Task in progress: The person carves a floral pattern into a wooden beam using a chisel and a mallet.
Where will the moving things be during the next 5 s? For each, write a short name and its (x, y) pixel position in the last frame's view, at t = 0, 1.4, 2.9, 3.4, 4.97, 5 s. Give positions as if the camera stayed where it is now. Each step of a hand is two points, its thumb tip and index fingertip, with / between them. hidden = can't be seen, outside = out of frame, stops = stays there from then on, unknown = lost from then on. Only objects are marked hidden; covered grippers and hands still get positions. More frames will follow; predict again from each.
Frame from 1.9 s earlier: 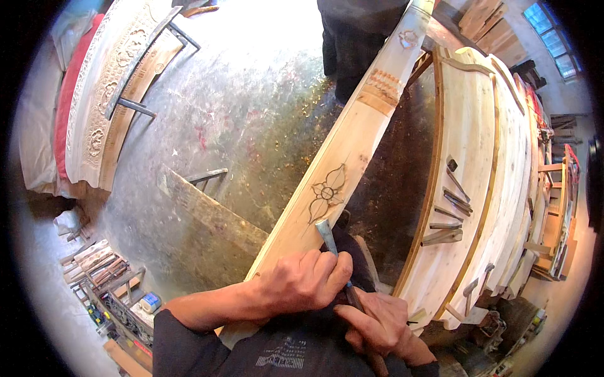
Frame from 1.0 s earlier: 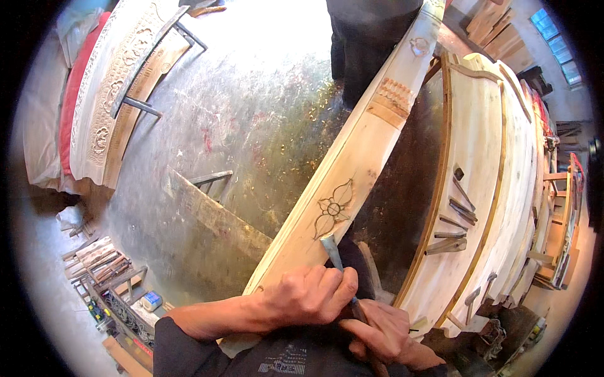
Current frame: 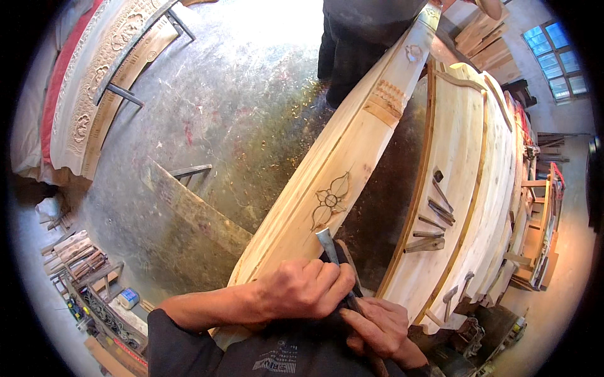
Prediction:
wood-handled flat chisel: (351, 300) (364, 298) (368, 291) (370, 286) (379, 274) (382, 277)
left hand: (342, 278)/(336, 271) (341, 285)/(351, 268) (334, 283)/(356, 264) (335, 280)/(356, 257) (335, 280)/(361, 253) (335, 281)/(362, 254)
right hand: (339, 336)/(344, 311) (357, 327)/(362, 302) (375, 322)/(375, 294) (370, 311)/(371, 289) (388, 302)/(379, 285) (392, 306)/(382, 288)

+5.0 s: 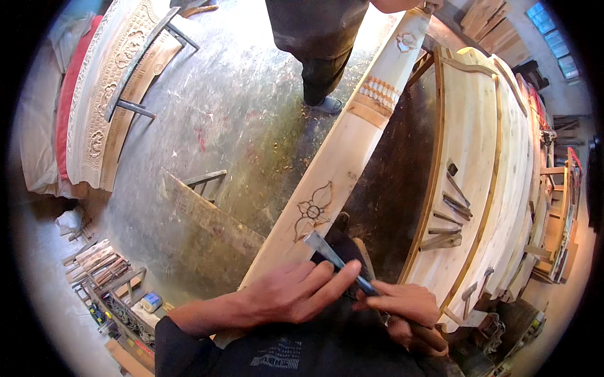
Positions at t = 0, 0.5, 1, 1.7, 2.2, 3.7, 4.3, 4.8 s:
wood-handled flat chisel: (370, 289) (409, 270) (422, 262) (466, 243) (196, 272) (210, 261) stops
left hand: (323, 291)/(348, 266) (304, 243)/(301, 229) (278, 213)/(270, 200) (287, 299)/(284, 286) (253, 305)/(235, 249) (234, 314)/(262, 250) (236, 309)/(264, 247) (230, 311)/(261, 243)
right hand: (378, 320)/(368, 301) (411, 298)/(404, 270) (423, 277)/(416, 260) (450, 235)/(455, 217) (175, 289)/(155, 259) (175, 283)/(169, 260) (176, 280)/(168, 257) (178, 281)/(165, 255)

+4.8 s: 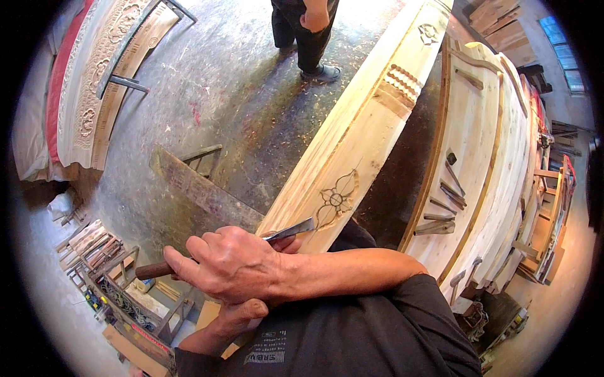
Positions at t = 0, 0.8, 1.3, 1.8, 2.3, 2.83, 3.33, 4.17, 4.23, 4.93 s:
wood-handled flat chisel: (225, 251) (228, 255) (227, 255) (225, 250) (225, 248) (226, 255) (231, 253) (231, 244) (229, 242) (222, 223)
left hand: (262, 310)/(275, 229) (275, 316)/(271, 231) (216, 288)/(235, 251) (68, 316)/(92, 190) (55, 297)/(74, 174) (81, 318)/(112, 232) (100, 300)/(154, 225) (90, 289)/(140, 198) (85, 292)/(133, 200) (52, 244)/(120, 171)
right hand: (190, 274)/(174, 247) (198, 282)/(175, 255) (204, 277)/(176, 252) (194, 269)/(173, 245) (189, 266)/(174, 241) (196, 276)/(174, 253) (201, 271)/(190, 254) (198, 264)/(181, 240) (197, 263)/(180, 239) (184, 236)/(175, 208)

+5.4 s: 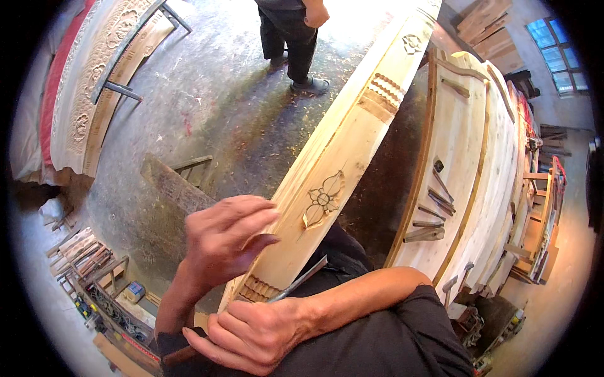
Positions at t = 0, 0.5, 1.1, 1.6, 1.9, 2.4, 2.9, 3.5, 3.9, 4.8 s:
wood-handled flat chisel: (250, 318) (249, 310) (224, 240) (221, 242) (218, 236) (215, 215) (209, 203) (232, 243) (235, 247) (236, 257)
left hand: (270, 233)/(272, 211) (244, 162)/(241, 157) (85, 260)/(149, 229) (85, 261)/(160, 232) (82, 254)/(158, 222) (50, 205)/(132, 151) (32, 166)/(105, 99) (123, 298)/(184, 242) (131, 309)/(188, 250) outside/(125, 267)
right hand: (228, 341)/(197, 324) (231, 331)/(193, 313) (196, 262)/(186, 244) (193, 261)/(187, 244) (191, 252)/(180, 236) (185, 224)/(175, 197) (182, 211)/(177, 179) (204, 266)/(198, 251) (208, 272)/(197, 256) (219, 283)/(191, 264)

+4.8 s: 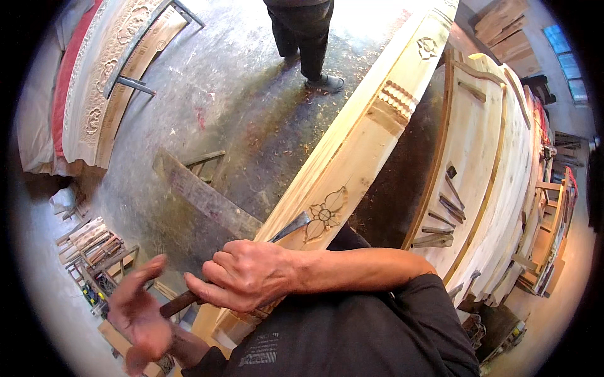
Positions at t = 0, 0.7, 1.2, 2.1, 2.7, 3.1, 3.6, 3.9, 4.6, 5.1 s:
wood-handled flat chisel: (237, 266) (235, 262) (235, 259) (236, 260) (232, 257) (234, 255) (234, 251) (234, 262) (230, 257) (227, 259)
left hand: (129, 375)/(132, 273) outside/(123, 277) (127, 361)/(118, 274) (139, 340)/(181, 269) (128, 342)/(160, 262) (140, 371)/(136, 267) (115, 352)/(117, 265) (117, 345)/(132, 262) (114, 322)/(166, 258) (117, 334)/(167, 260)
right hand: (219, 289)/(193, 271) (217, 285)/(194, 267) (217, 282)/(192, 264) (213, 283)/(205, 268) (208, 280)/(199, 262) (207, 280)/(192, 259) (208, 275)/(193, 255) (213, 280)/(192, 263) (207, 277)/(196, 261) (202, 279)/(196, 262)

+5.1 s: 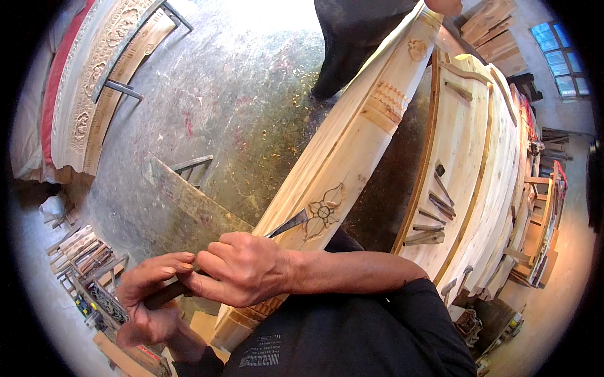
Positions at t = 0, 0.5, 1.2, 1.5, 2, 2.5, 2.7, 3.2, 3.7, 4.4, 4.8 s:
wood-handled flat chisel: (226, 261) (227, 257) (233, 255) (234, 254) (213, 244) (220, 237) (216, 234) (225, 178) (451, 176) (414, 213) (219, 221)
left hand: (116, 345)/(165, 264) (104, 364)/(122, 246) (92, 338)/(115, 247) (100, 331)/(132, 248) (131, 267)/(167, 220) (182, 273)/(206, 231) (183, 273)/(205, 227) (202, 219)/(217, 185) (293, 242)/(291, 212) (267, 195)/(249, 168) (254, 297)/(258, 215)
right hand: (200, 283)/(195, 265) (207, 281)/(189, 257) (213, 280)/(197, 257) (211, 278)/(192, 258) (180, 260)/(172, 236) (186, 249)/(186, 233) (184, 246)/(181, 225) (189, 167)/(194, 149) (457, 160)/(442, 125) (394, 204)/(398, 181) (181, 230)/(165, 193)

